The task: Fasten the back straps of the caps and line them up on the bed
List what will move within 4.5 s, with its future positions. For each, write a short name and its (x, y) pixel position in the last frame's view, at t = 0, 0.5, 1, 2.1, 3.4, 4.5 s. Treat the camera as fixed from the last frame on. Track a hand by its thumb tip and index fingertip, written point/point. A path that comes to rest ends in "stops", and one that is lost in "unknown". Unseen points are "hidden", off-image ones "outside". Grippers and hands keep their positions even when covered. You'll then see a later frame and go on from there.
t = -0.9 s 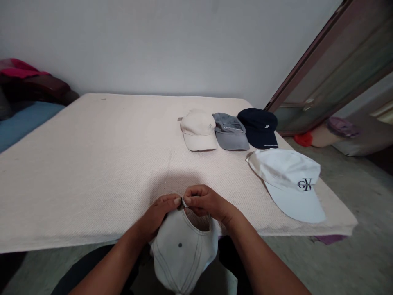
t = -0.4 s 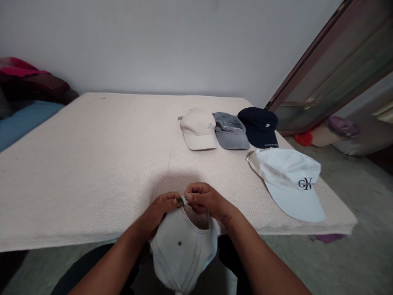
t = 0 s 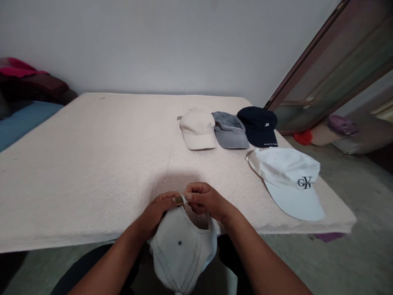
white cap with polo logo: (183, 247) (184, 248) (183, 245) (186, 253) (183, 220) (225, 188)
left hand: (181, 199)/(181, 206) (183, 199)/(185, 205) (176, 196)/(180, 199) (189, 208)/(190, 208) (170, 176)/(175, 177) (207, 166)/(208, 165)
right hand: (186, 196)/(191, 200) (185, 197)/(191, 202) (194, 195)/(194, 199) (188, 208)/(183, 201) (207, 191)/(202, 192) (245, 159)/(243, 156)

